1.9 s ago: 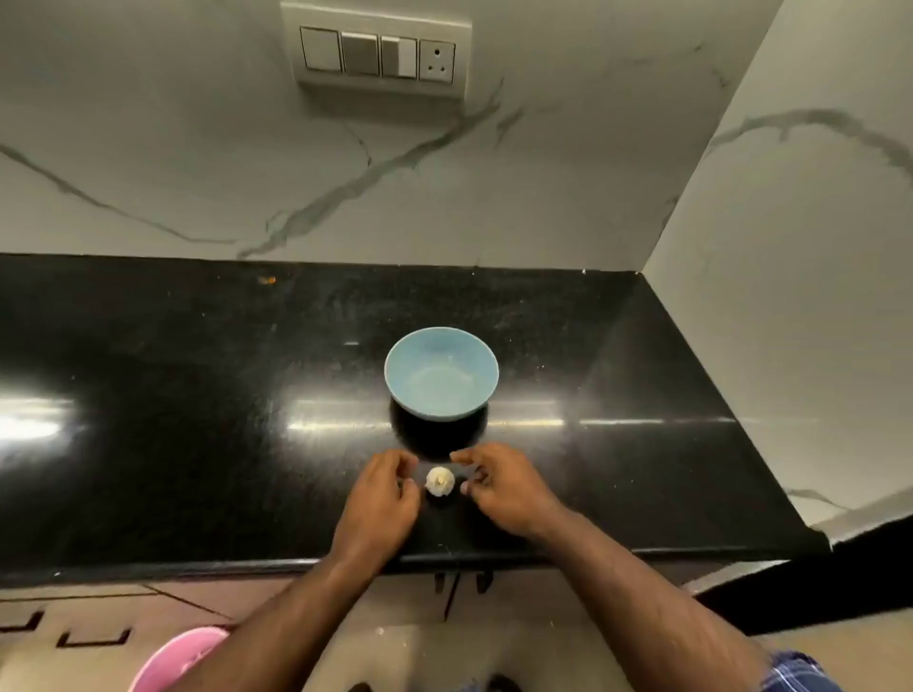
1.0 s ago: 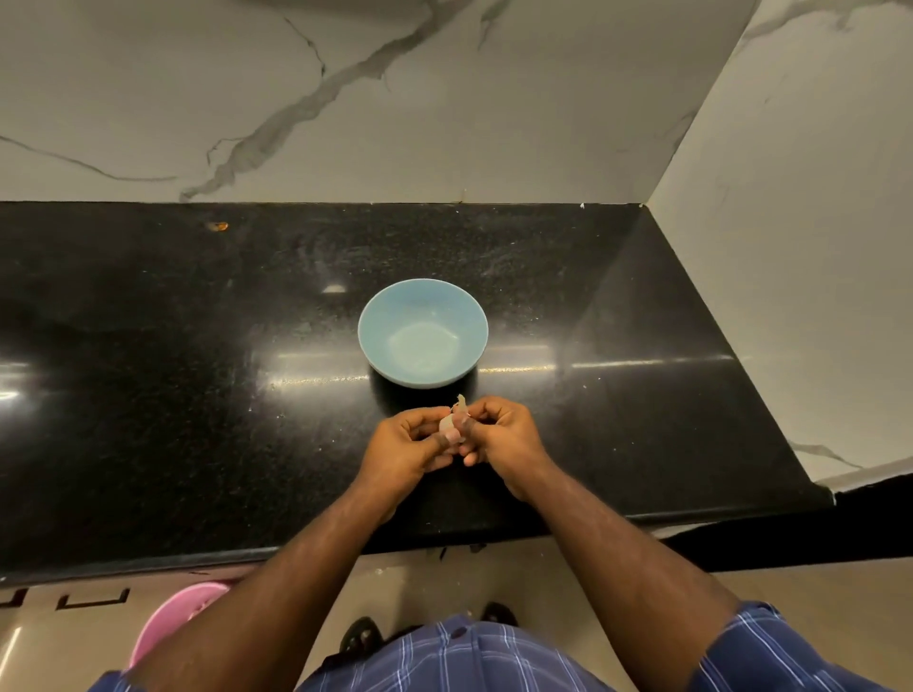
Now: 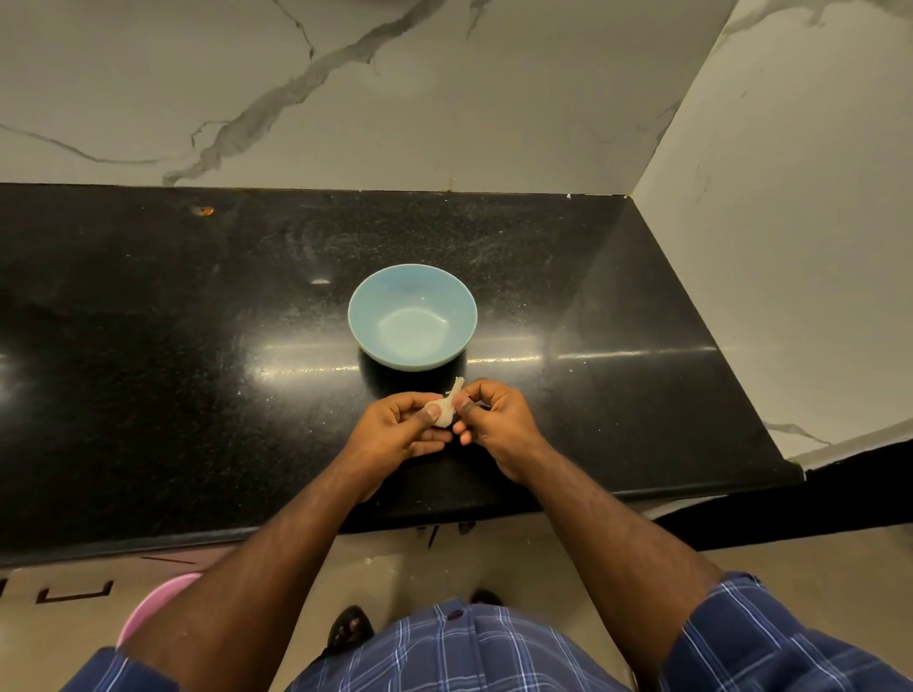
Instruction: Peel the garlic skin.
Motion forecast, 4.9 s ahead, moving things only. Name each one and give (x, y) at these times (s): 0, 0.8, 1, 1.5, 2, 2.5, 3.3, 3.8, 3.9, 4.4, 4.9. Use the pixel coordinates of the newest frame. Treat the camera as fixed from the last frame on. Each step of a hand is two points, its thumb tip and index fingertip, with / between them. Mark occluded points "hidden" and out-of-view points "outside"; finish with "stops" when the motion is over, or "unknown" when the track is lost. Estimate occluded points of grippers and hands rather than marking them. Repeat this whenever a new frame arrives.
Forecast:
left hand: (434, 408)/(444, 397) (444, 409)/(453, 402) (426, 400)/(449, 413) (444, 410)/(448, 404) (437, 406)/(441, 393) (439, 413)/(430, 400) (433, 407)/(438, 397) (437, 408)/(444, 395) (438, 407)/(445, 396) (437, 413)/(450, 415) (441, 410)/(451, 406)
right hand: (457, 398)/(451, 404) (445, 396)/(445, 406) (449, 395)/(446, 402) (459, 396)/(455, 401) (494, 390)/(490, 368) (519, 379)/(510, 351) (448, 405)/(447, 399) (485, 378)/(484, 370) (470, 383)/(471, 367) (435, 392)/(436, 389) (438, 389)/(441, 389)

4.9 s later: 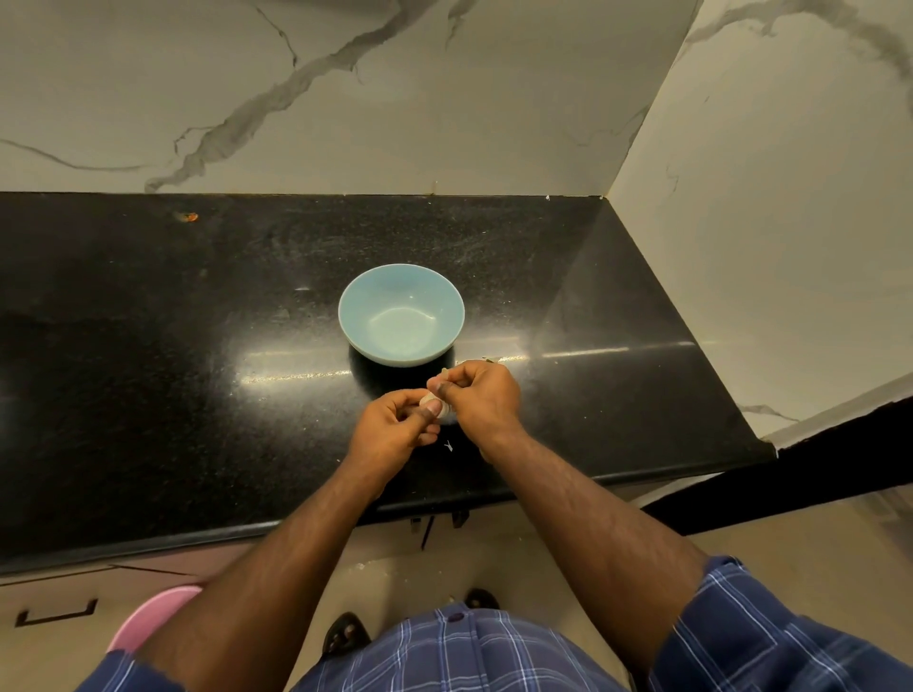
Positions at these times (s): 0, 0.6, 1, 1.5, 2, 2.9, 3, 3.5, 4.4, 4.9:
white garlic bulb: (435, 407) (439, 394) (447, 392) (442, 395) (443, 391) (486, 375) (482, 377) (467, 380) stops
left hand: (433, 403)/(442, 398) (424, 376)/(448, 397) (437, 386)/(451, 390) (430, 392)/(442, 385) (437, 401)/(445, 380) (455, 386)/(466, 361) (462, 381)/(470, 359) (457, 382)/(466, 368) (460, 386)/(463, 376) (456, 383)/(471, 374)
right hand: (429, 383)/(432, 382) (443, 369)/(443, 369) (453, 374)/(453, 372) (483, 376)/(475, 363) (468, 377)/(464, 357) (483, 388)/(481, 368) (479, 390)/(480, 369) (466, 389)/(463, 377) (492, 377)/(484, 367) (469, 390)/(464, 373)

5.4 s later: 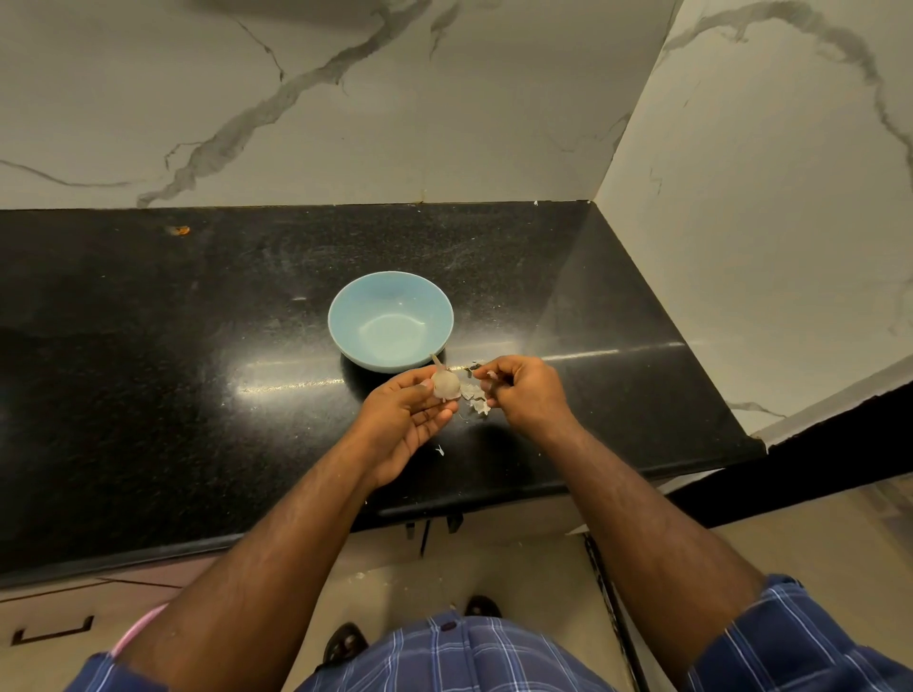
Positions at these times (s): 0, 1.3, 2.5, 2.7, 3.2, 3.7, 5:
white garlic bulb: (447, 385) (441, 389) (403, 427) (403, 427) (409, 414) stops
left hand: (430, 386)/(448, 371) (442, 395)/(445, 380) (406, 430)/(404, 414) (405, 427)/(406, 413) (398, 417)/(407, 402) (401, 416)/(408, 396) (396, 411)/(403, 407)
right hand: (491, 384)/(475, 378) (475, 383)/(467, 375) (402, 427)/(400, 412) (406, 424)/(408, 419) (421, 402)/(416, 403) (439, 391)/(432, 370) (421, 410)/(413, 402)

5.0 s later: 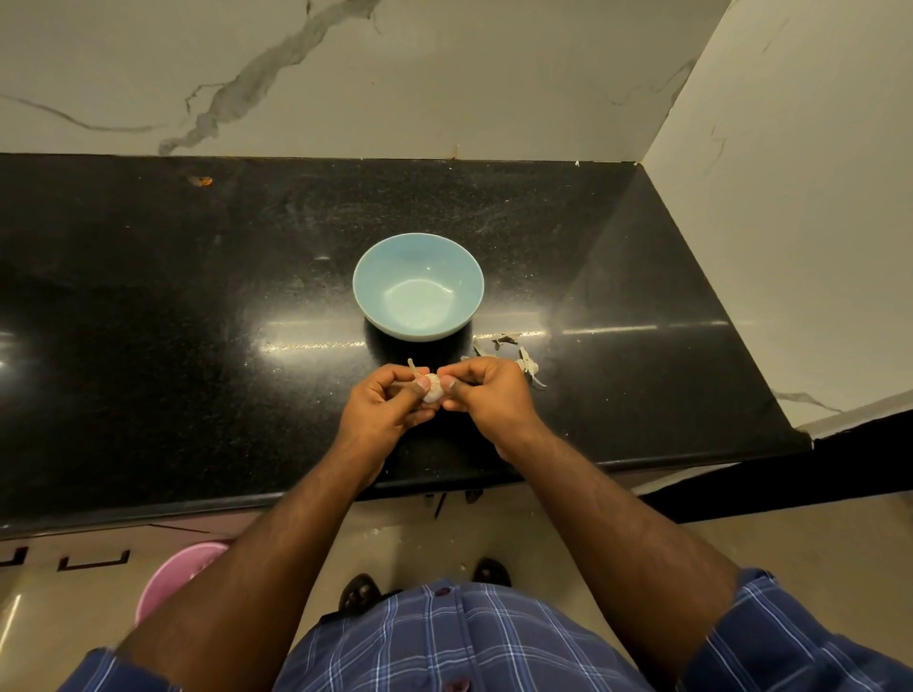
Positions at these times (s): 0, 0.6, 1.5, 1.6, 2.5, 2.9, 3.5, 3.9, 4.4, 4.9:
left hand: (421, 383)/(428, 379) (417, 383)/(429, 373) (424, 388)/(428, 376) (422, 389)/(426, 376) (423, 392)/(425, 373) (422, 386)/(429, 370) (442, 396)/(439, 381) (446, 389)/(438, 372) (434, 373)/(437, 364) (437, 370)/(440, 362)
right hand: (446, 382)/(438, 374) (477, 360)/(467, 352) (436, 382)/(438, 382) (443, 379)/(442, 380) (429, 390)/(425, 373) (424, 379)/(430, 381) (444, 366)/(440, 371) (444, 365)/(438, 366) (454, 361)/(444, 355) (450, 361)/(450, 346)

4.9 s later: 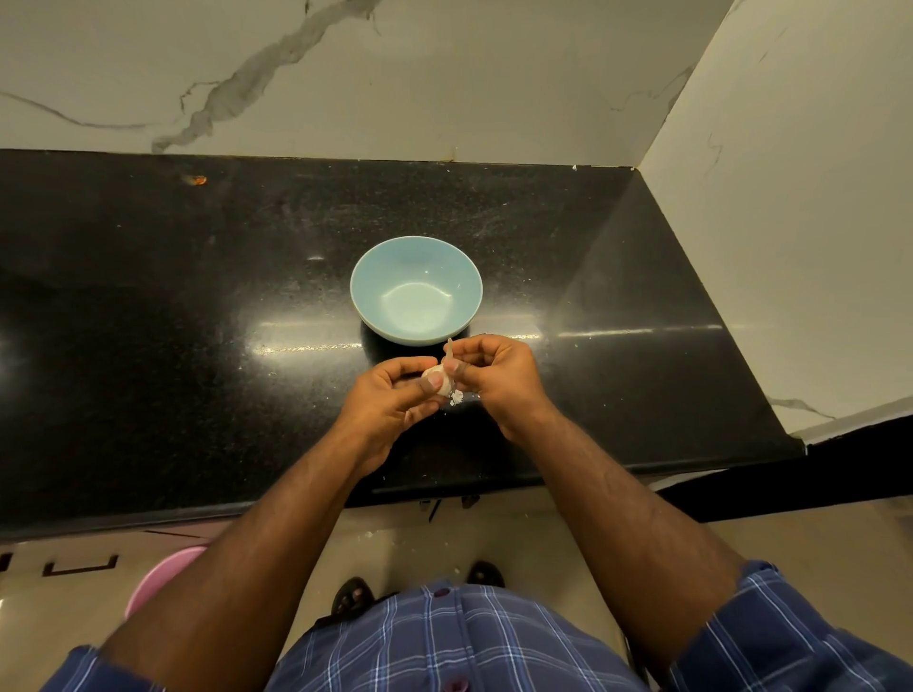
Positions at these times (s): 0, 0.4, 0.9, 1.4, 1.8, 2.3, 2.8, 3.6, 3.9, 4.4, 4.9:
right hand: (449, 366)/(449, 351) (450, 364)/(448, 346) (476, 359)/(468, 350) (436, 390)/(438, 355) (448, 374)/(447, 367) (473, 360)/(473, 334) (445, 375)/(444, 367) (438, 384)/(442, 350) (452, 372)/(445, 366) (440, 380)/(441, 357) (470, 364)/(464, 357)

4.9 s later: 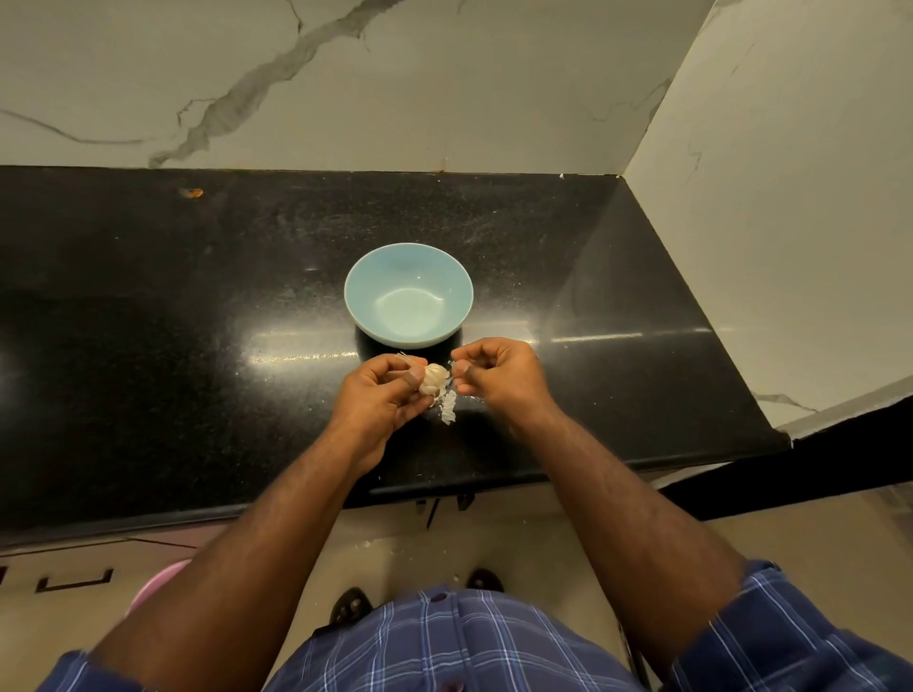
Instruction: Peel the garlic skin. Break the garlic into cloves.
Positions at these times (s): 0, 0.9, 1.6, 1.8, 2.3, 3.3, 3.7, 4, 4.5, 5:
white garlic bulb: (434, 378) (394, 386) (395, 386) (404, 385) (414, 381) (371, 392) (370, 395) (375, 395) stops
left hand: (421, 372)/(424, 368) (387, 382)/(385, 367) (389, 382)/(393, 371) (396, 381)/(402, 369) (407, 371)/(408, 368) (377, 406)/(377, 377) (378, 407)/(379, 382) (385, 405)/(384, 383) (379, 409)/(377, 382) (382, 394)/(374, 379)
right hand: (462, 365)/(455, 358) (433, 395)/(426, 371) (453, 367)/(450, 351) (407, 382)/(411, 360) (422, 383)/(410, 367) (399, 403)/(394, 391) (415, 402)/(403, 399) (416, 397)/(413, 393) (399, 409)/(405, 395) (382, 402)/(383, 391)

